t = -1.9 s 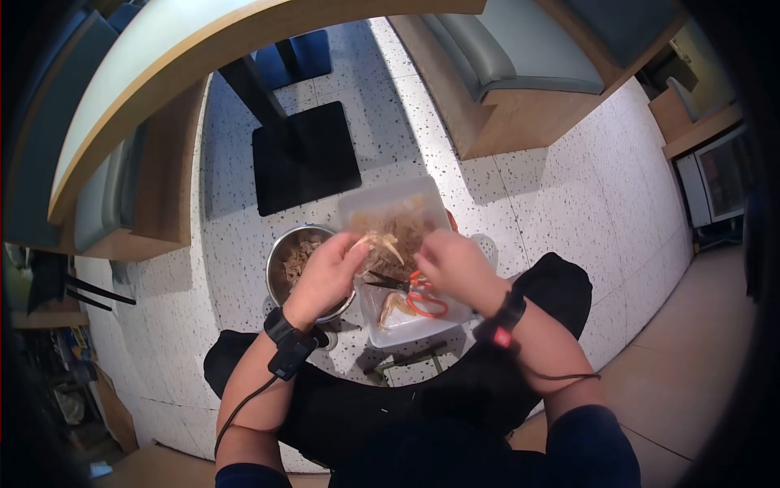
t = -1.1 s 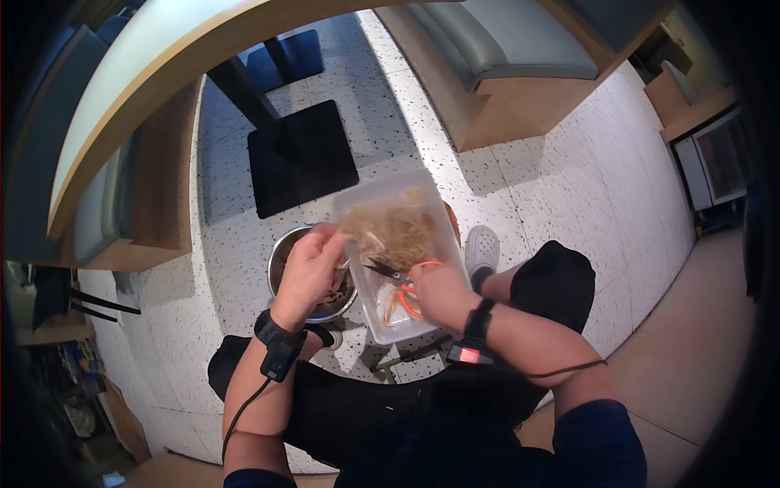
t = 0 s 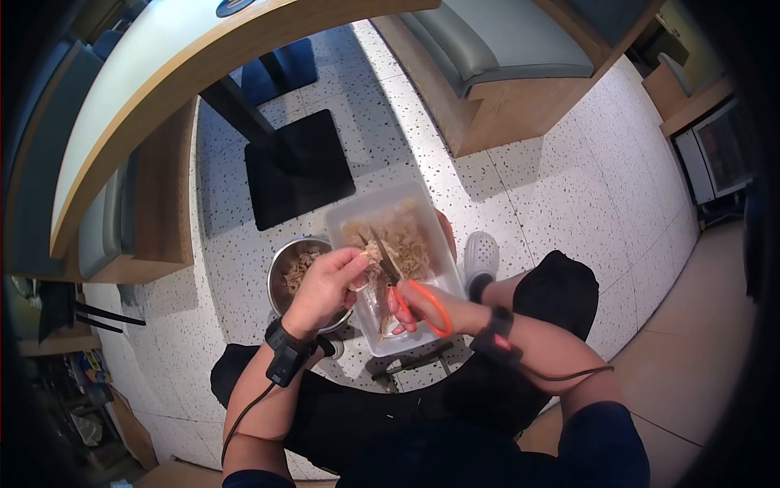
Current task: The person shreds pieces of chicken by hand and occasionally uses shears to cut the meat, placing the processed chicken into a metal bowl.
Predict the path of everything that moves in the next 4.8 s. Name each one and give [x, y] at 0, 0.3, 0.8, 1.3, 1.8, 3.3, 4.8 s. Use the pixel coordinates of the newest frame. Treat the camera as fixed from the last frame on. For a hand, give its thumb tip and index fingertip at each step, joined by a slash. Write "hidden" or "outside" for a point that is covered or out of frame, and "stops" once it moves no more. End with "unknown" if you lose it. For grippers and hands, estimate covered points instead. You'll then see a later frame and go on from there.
orange-handled kitchen shears: [401, 285] [401, 287] [402, 292] [406, 284] [413, 270] [413, 253] [423, 240]
pale piece of chicken on the bone: [369, 260] [369, 263] [363, 264] [374, 274] [360, 255] [403, 265] [343, 242]
left hand: [364, 255]/[369, 268] [362, 260]/[368, 274] [354, 258]/[356, 275] [366, 273]/[365, 289] [355, 264]/[369, 244] [398, 283]/[392, 271] [334, 242]/[332, 236]
right hand: [398, 283]/[394, 314] [401, 280]/[402, 318] [395, 289]/[416, 322] [396, 277]/[415, 316] [401, 268]/[400, 299] [403, 271]/[414, 267] [403, 251]/[416, 252]

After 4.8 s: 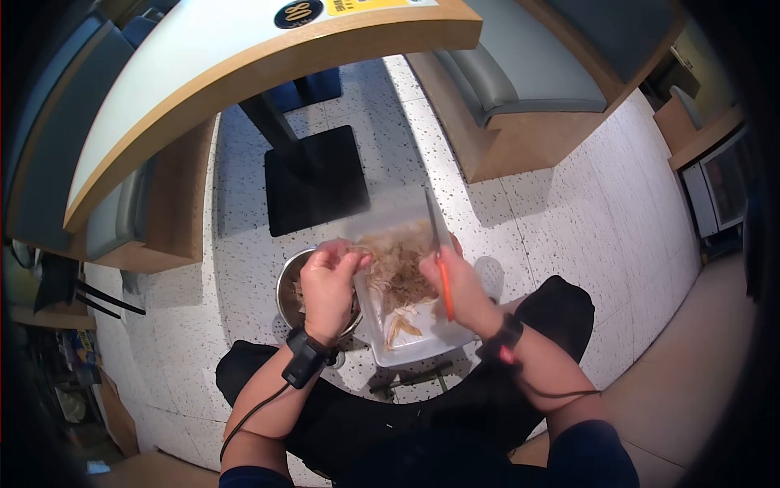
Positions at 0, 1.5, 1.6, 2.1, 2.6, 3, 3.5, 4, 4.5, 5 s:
orange-handled kitchen shears: [440, 256] [420, 297] [420, 297] [419, 295] [417, 289] [419, 284] [420, 281] [423, 280] [426, 282] [422, 286]
pale piece of chicken on the bone: [364, 253] [379, 258] [380, 258] [379, 265] [366, 262] [365, 261] [365, 261] [372, 261] [379, 264] [382, 267]
left hand: [356, 251]/[354, 246] [356, 260]/[364, 271] [357, 261]/[364, 271] [357, 263]/[363, 278] [353, 258]/[362, 266] [355, 255]/[366, 259] [358, 255]/[370, 259] [366, 261]/[375, 260] [377, 271]/[385, 276] [377, 274]/[384, 279]
right hand: [420, 265]/[431, 268] [407, 298]/[423, 319] [406, 298]/[422, 323] [408, 295]/[423, 322] [398, 314]/[430, 292] [400, 312]/[435, 281] [402, 309]/[438, 281] [404, 307]/[439, 281] [412, 296]/[443, 286] [411, 298]/[442, 294]

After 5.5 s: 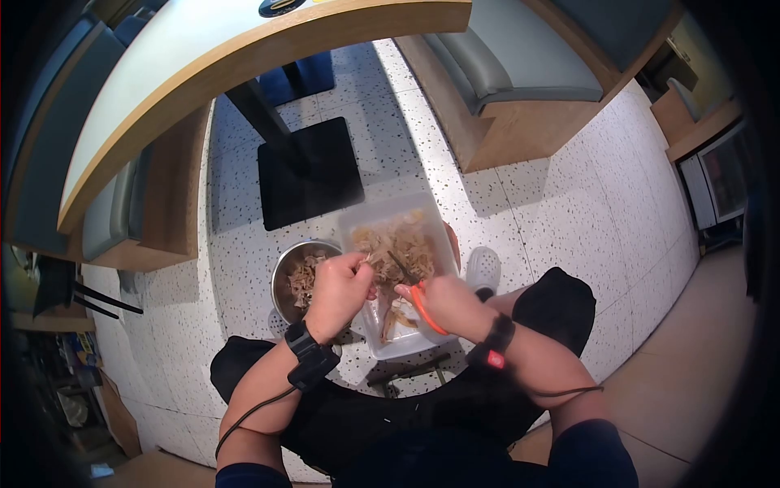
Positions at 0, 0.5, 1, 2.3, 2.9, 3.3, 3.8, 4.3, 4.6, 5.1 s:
pale piece of chicken on the bone: [377, 257] [381, 262] [376, 265] [372, 263] [371, 271] [363, 268] [366, 257] [387, 255] [382, 263] [353, 261]
left hand: [367, 265]/[375, 267] [368, 272]/[374, 273] [366, 271]/[368, 279] [365, 256]/[366, 261] [370, 271]/[379, 273] [356, 260]/[364, 258] [362, 256]/[363, 252] [378, 271]/[378, 269] [376, 269]/[380, 269] [345, 252]/[347, 242]
right hand: [398, 296]/[430, 305] [400, 292]/[433, 293] [399, 302]/[430, 282] [393, 298]/[418, 321] [407, 275]/[422, 311] [400, 298]/[422, 320] [414, 271]/[396, 335] [423, 258]/[412, 316] [417, 259]/[420, 304] [402, 308]/[430, 316]

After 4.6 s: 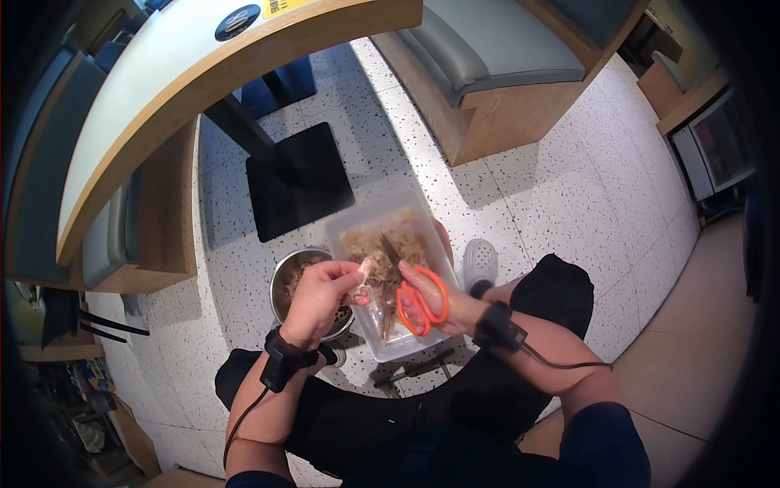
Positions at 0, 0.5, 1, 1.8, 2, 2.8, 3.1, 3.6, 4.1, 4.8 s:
orange-handled kitchen shears: [405, 274] [402, 297] [397, 309] stops
pale piece of chicken on the bone: [369, 267] [341, 267] [367, 270] [394, 264] [389, 256] [393, 261] [400, 265] [389, 272] stops
left hand: [363, 273]/[367, 273] [332, 259]/[333, 248] [359, 268]/[360, 258] [390, 277]/[384, 270] [383, 270]/[383, 260] [386, 275]/[396, 277] [390, 284]/[401, 288] [376, 271]/[396, 280] [382, 272]/[381, 255] [380, 267]/[382, 264]
right hand: [403, 260]/[411, 305] [394, 309]/[424, 315] [387, 275]/[387, 270] [389, 274]/[393, 276] [390, 259]/[388, 266] [389, 270]/[386, 267] [396, 273]/[391, 275] [392, 265]/[382, 272] [398, 278]/[405, 271] [393, 274]/[401, 274]

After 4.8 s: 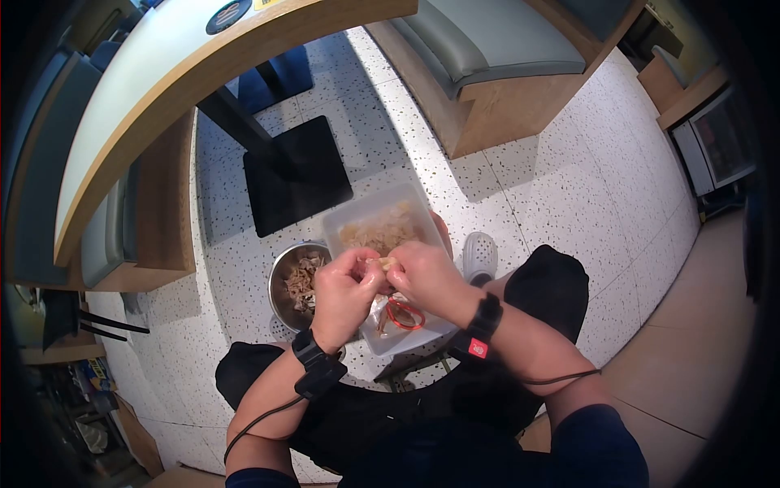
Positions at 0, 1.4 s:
pale piece of chicken on the bone: [385, 264] [375, 252]
right hand: [391, 269]/[399, 268] [399, 257]/[393, 253]

